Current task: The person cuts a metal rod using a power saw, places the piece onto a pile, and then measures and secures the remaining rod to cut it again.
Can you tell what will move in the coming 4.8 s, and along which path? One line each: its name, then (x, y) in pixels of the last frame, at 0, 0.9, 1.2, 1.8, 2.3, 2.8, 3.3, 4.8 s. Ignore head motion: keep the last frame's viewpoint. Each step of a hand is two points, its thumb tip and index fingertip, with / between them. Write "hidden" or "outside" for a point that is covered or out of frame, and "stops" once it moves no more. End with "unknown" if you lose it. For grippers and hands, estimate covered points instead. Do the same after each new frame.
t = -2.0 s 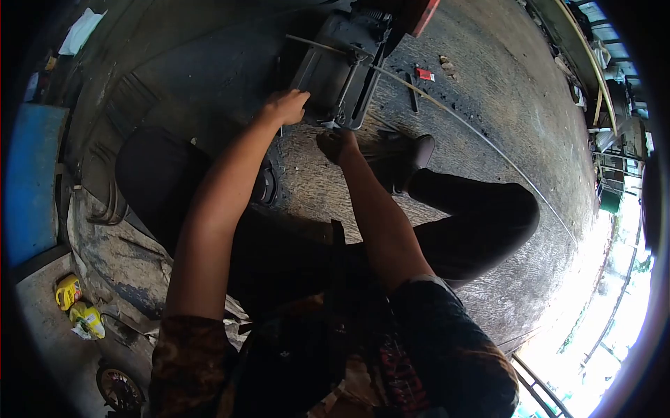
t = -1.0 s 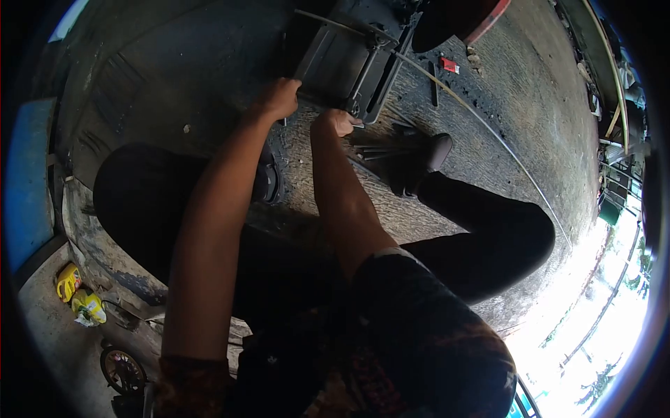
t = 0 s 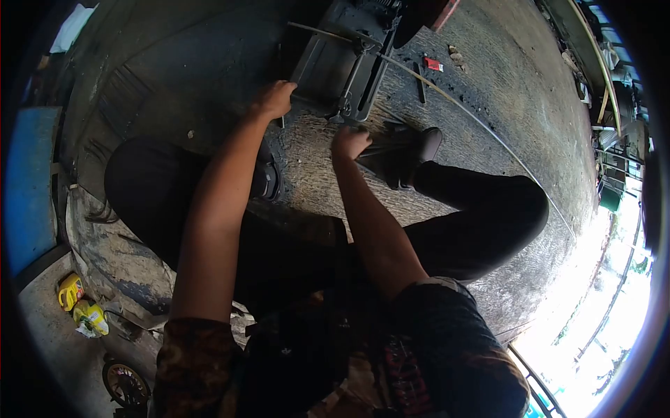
short metal rod: (331, 34) (331, 34) (331, 34) (331, 34) (331, 34) (327, 37) (300, 41) (471, 66)
left hand: (285, 96)/(294, 86) (279, 90)/(286, 79) (275, 94)/(282, 83) (278, 92)/(282, 79) (268, 65)/(271, 48) (270, 68)/(267, 52) (263, 68)/(260, 50) outside
right hand: (345, 129)/(354, 129) (301, 147)/(297, 148) (337, 122)/(340, 116) (327, 122)/(329, 119) (304, 49)/(308, 48) (301, 27)/(304, 27) (293, 42)/(293, 40) (487, 67)/(479, 61)

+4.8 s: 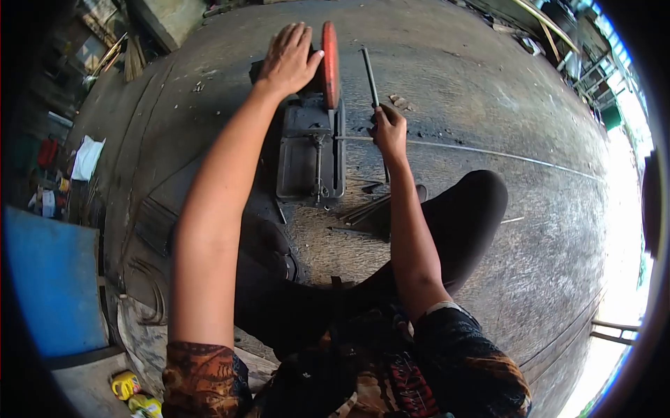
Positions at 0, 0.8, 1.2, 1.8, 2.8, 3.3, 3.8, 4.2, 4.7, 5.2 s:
short metal rod: (378, 113) (356, 163) (355, 168) (355, 173) (351, 175) (352, 177) (355, 175) (353, 172) (358, 167) (351, 174)
left hand: (320, 52)/(308, 25) (304, 29)/(297, 42) (306, 35)/(308, 49) (291, 34)/(273, 18) (313, 47)/(309, 31) (314, 46)/(308, 31) (313, 47)/(309, 31) (313, 46)/(307, 32) (300, 43)/(302, 49) (300, 47)/(300, 55)
right hand: (376, 109)/(374, 107) (355, 151)/(350, 154) (355, 156)/(347, 163) (352, 160)/(349, 166) (348, 164)/(345, 167) (351, 168)/(351, 170) (355, 168)/(353, 166) (352, 158)/(351, 158) (356, 157)/(354, 158) (349, 160)/(346, 165)

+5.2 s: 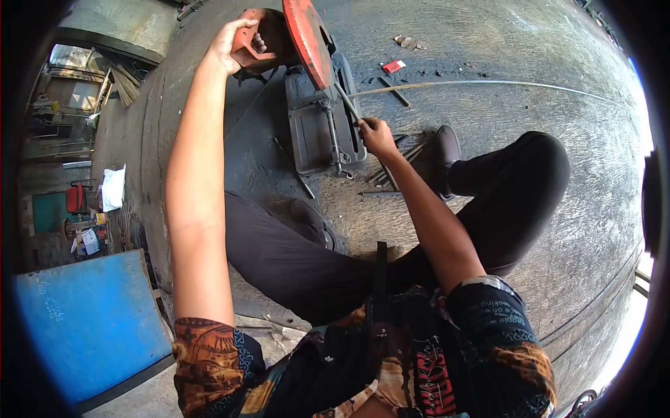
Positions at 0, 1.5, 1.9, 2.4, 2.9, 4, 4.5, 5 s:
left hand: (254, 21)/(261, 28) (274, 16)/(246, 6) stops
right hand: (358, 122)/(357, 128) (361, 127)/(362, 128) (370, 129)/(364, 116) (371, 128)/(363, 113) (357, 120)/(357, 116) (353, 117)/(346, 130) (356, 126)/(357, 129) (366, 129)/(361, 116)

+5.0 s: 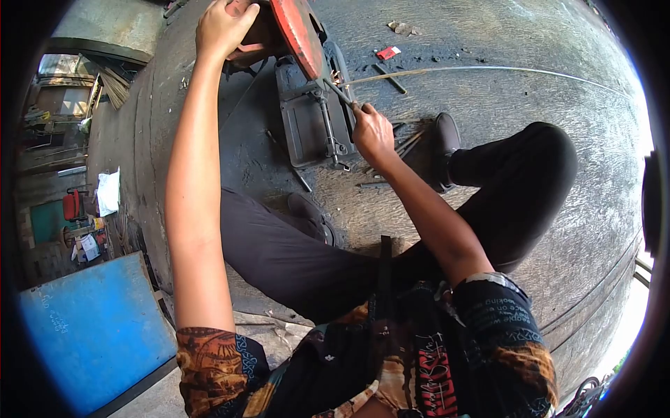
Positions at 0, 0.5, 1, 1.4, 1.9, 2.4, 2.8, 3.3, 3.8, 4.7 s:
short metal rod: (366, 122) (361, 123) (387, 102) (392, 89) (377, 108) (365, 123) (360, 126) (365, 126) (370, 124) (373, 122)
left hand: (254, 7)/outside (253, 8)/outside (240, 5)/(240, 16) (239, 7)/(245, 16) (241, 14)/(242, 18) (234, 4)/(203, 4) outside (250, 1)/outside stops
right hand: (362, 119)/(356, 106) (351, 110)/(349, 103) (383, 102)/(381, 69) (376, 94)/(374, 96) (372, 98)/(365, 102) (354, 103)/(348, 119) (347, 109)/(351, 122) (353, 114)/(355, 118) (359, 117)/(357, 116) (363, 119)/(357, 105)

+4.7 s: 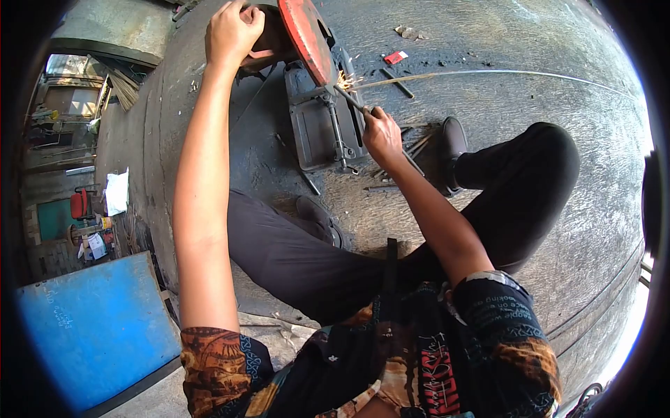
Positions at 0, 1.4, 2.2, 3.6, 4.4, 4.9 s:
left hand: (259, 7)/(246, 0) (258, 5)/(246, 1) (253, 16)/(254, 21) (246, 5)/(216, 2) (275, 18)/outside (280, 30)/(287, 2)
right hand: (370, 124)/(365, 110) (359, 114)/(359, 111) (358, 112)/(360, 109) (361, 114)/(360, 107) (366, 112)/(358, 104) (360, 110)/(359, 111)

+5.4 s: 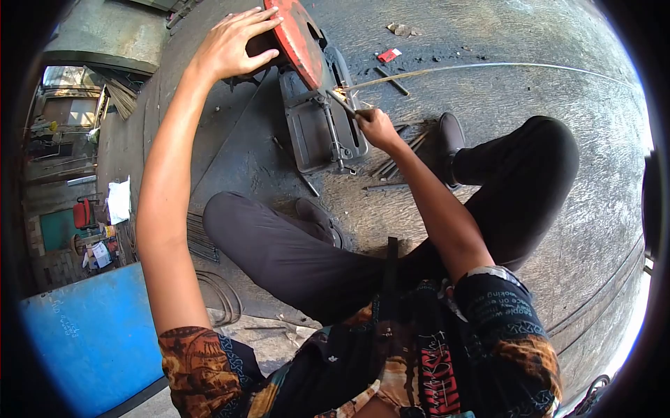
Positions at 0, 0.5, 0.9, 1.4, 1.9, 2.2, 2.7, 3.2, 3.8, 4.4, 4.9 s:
short metal rod: (371, 127) (365, 123) (364, 121) (366, 127) (368, 122) (369, 123) (366, 127) (379, 66) (379, 68) (396, 25) outside
left hand: (271, 49)/(281, 16) (269, 50)/(281, 19) (270, 50)/(281, 19) (270, 49)/(281, 17) (271, 48)/(278, 15) (271, 47)/(278, 13) (270, 39)/(273, 12) (269, 33)/(267, 8) (268, 30)/(265, 2) (254, 17)/(238, 6) (318, 35)/(313, 32)
right hand: (355, 117)/(356, 115) (345, 113)/(345, 114) (347, 108)/(345, 119) (349, 113)/(352, 119) (360, 114)/(353, 101) (358, 114)/(352, 102) (351, 111)/(342, 122) (357, 73)/(358, 69) (356, 74)/(358, 70) (386, 20)/(391, 24) outside

